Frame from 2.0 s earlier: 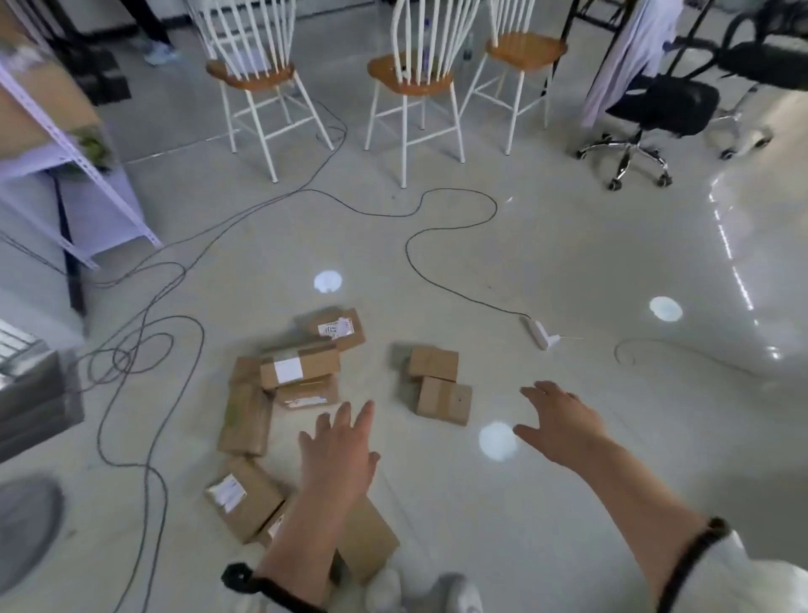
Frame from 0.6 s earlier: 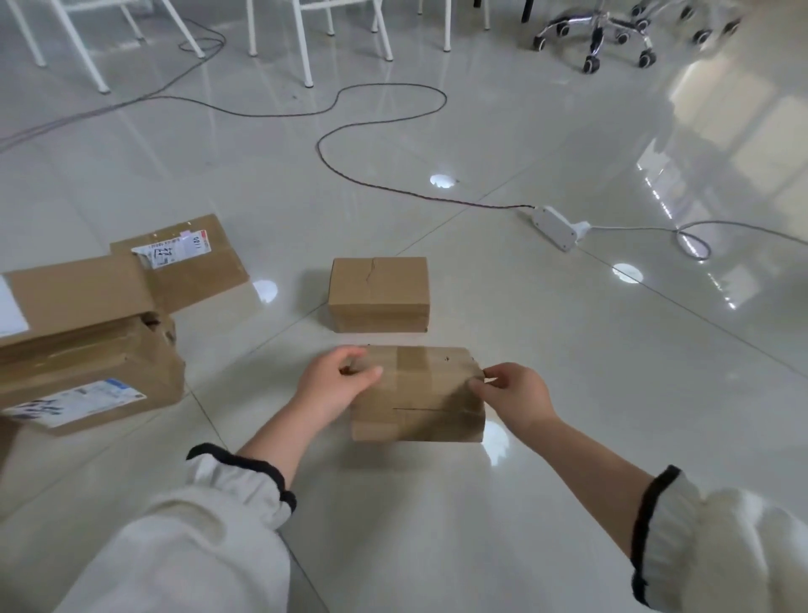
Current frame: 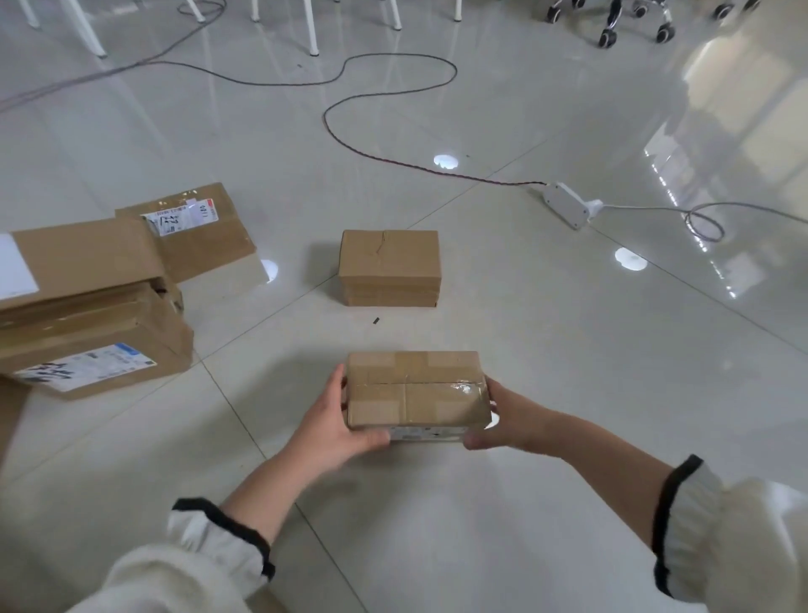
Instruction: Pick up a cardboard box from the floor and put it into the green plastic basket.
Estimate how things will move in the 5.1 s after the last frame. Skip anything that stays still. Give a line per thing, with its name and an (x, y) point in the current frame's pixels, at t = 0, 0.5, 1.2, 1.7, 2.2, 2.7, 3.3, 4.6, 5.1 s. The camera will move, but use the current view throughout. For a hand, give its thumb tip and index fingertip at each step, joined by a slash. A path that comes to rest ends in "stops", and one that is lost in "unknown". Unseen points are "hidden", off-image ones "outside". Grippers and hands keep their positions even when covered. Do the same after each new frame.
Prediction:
small cardboard box with torn white QR-code label: (417, 394) (422, 430) (422, 410) (416, 403) (414, 403) (467, 120) hidden hidden hidden
left hand: (389, 434)/(345, 361) (367, 421)/(357, 420) (385, 402)/(372, 389) (391, 424)/(374, 407) (385, 430)/(378, 408) (338, 161)/(286, 83) unknown
right hand: (459, 442)/(453, 377) (461, 413)/(474, 421) (455, 441)/(455, 438) (453, 404)/(450, 400) (458, 423)/(441, 413) (694, 253)/(592, 158) unknown

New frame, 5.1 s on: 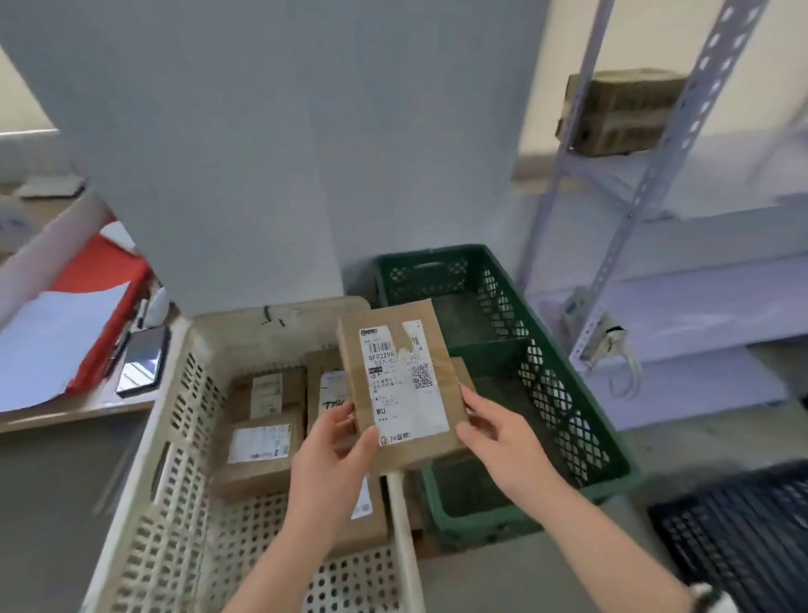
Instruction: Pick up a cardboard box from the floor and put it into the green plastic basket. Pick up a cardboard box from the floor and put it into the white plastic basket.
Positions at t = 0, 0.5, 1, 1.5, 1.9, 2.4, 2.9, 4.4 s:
small cardboard box with torn white QR-code label: (401, 384) (520, 361) (511, 379) (500, 390) (498, 389) (506, 378) hidden hidden
left hand: (374, 427)/(357, 399) (504, 387)/(488, 370) (500, 399)/(484, 387) (492, 412)/(475, 384) (491, 410)/(473, 383) (452, 378)/(429, 340) outside unknown
right hand: (457, 430)/(457, 384) (561, 385)/(565, 364) (537, 398)/(542, 387) (529, 412)/(531, 396) (527, 411)/(530, 394) (499, 371)/(493, 332) outside/(140, 583) unknown

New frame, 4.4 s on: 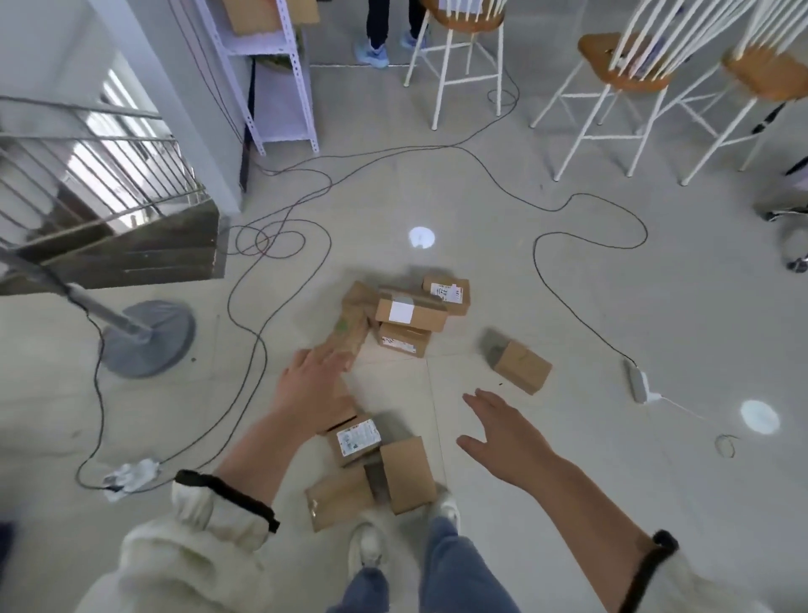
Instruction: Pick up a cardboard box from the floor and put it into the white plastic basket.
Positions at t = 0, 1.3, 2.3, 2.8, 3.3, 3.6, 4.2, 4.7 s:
creased cardboard box with yellow-logo label marked 7786: (338, 409) (322, 397) (320, 398) (318, 397) (324, 392) (325, 391) (331, 332) (391, 277)
left hand: (351, 393)/(348, 347) (308, 402)/(301, 395) (297, 397)/(290, 408) (307, 402)/(306, 414) (326, 403)/(313, 400) (325, 402)/(314, 398) (320, 350)/(294, 336) (350, 328)/(332, 302)
right hand: (456, 433)/(462, 388) (334, 404)/(336, 411) (345, 388)/(352, 397) (346, 388)/(344, 373) (348, 403)/(352, 393) (349, 404)/(355, 394) (374, 366)/(377, 347) (468, 355)/(459, 293)

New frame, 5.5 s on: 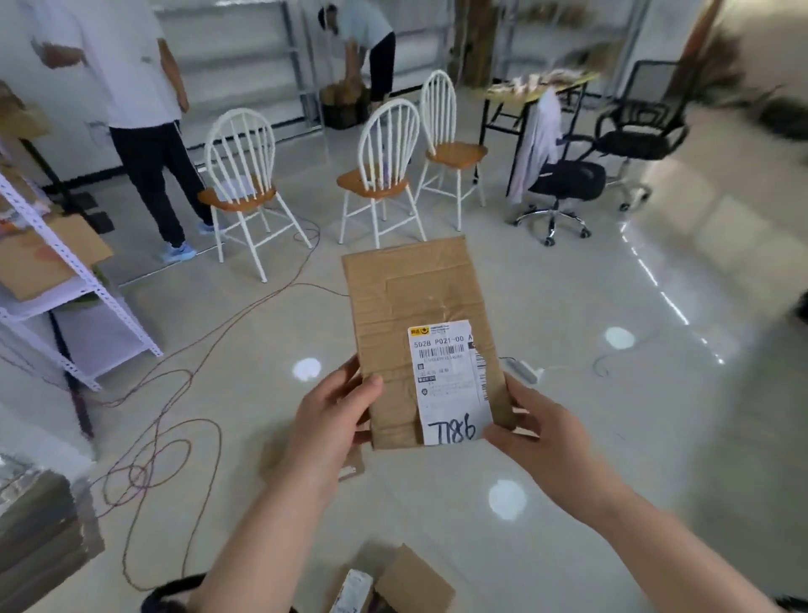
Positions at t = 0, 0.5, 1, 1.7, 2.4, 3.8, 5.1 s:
creased cardboard box with yellow-logo label marked 7786: (425, 343) outside hidden hidden outside outside outside
left hand: (377, 381)/(379, 353) outside outside unknown
right hand: (487, 429)/(473, 383) outside unknown

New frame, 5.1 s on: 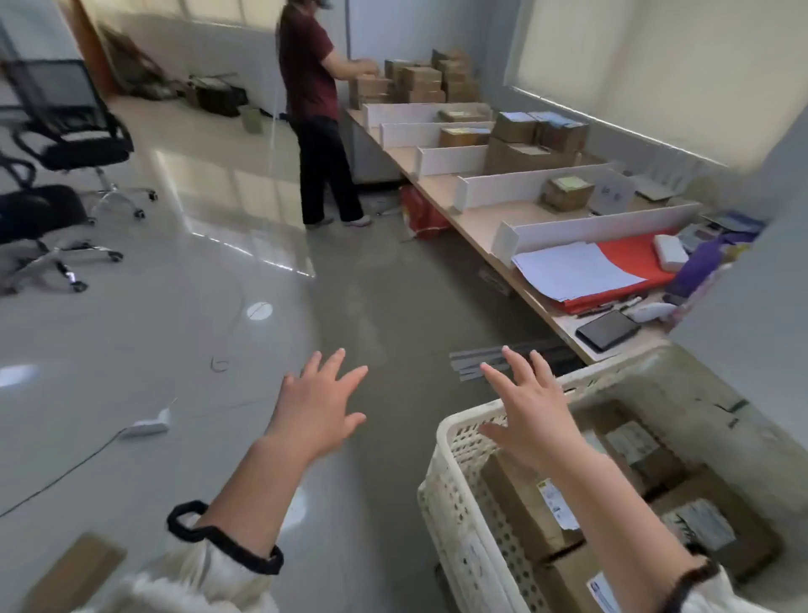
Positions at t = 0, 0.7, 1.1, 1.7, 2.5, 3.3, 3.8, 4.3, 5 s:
left hand: (366, 407)/(365, 357) outside unknown
right hand: (473, 417)/(481, 355) outside outside outside outside outside outside outside outside

